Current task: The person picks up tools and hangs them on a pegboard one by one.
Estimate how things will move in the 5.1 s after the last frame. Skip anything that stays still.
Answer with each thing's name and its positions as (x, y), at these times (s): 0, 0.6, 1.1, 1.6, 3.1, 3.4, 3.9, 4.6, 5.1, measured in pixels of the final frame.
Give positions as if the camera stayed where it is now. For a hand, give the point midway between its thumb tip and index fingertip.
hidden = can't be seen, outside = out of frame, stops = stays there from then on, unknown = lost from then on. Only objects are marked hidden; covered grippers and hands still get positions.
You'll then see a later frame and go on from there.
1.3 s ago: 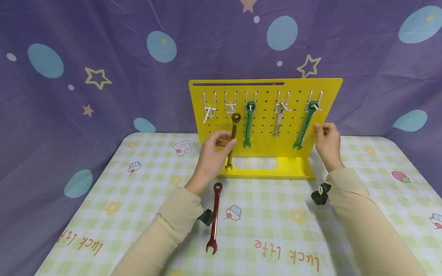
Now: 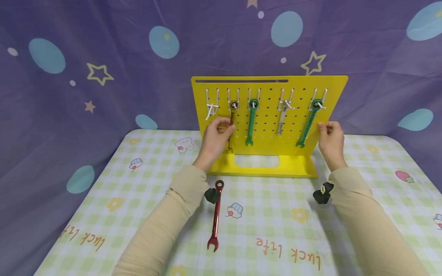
red combination wrench: (216, 215) (216, 215) (216, 215) (216, 215) (208, 209) (206, 204) (205, 190) (205, 165) (202, 151)
left hand: (228, 123) (227, 124) (219, 153) (215, 188) (211, 202) (208, 196) (209, 181) (204, 159) (201, 145)

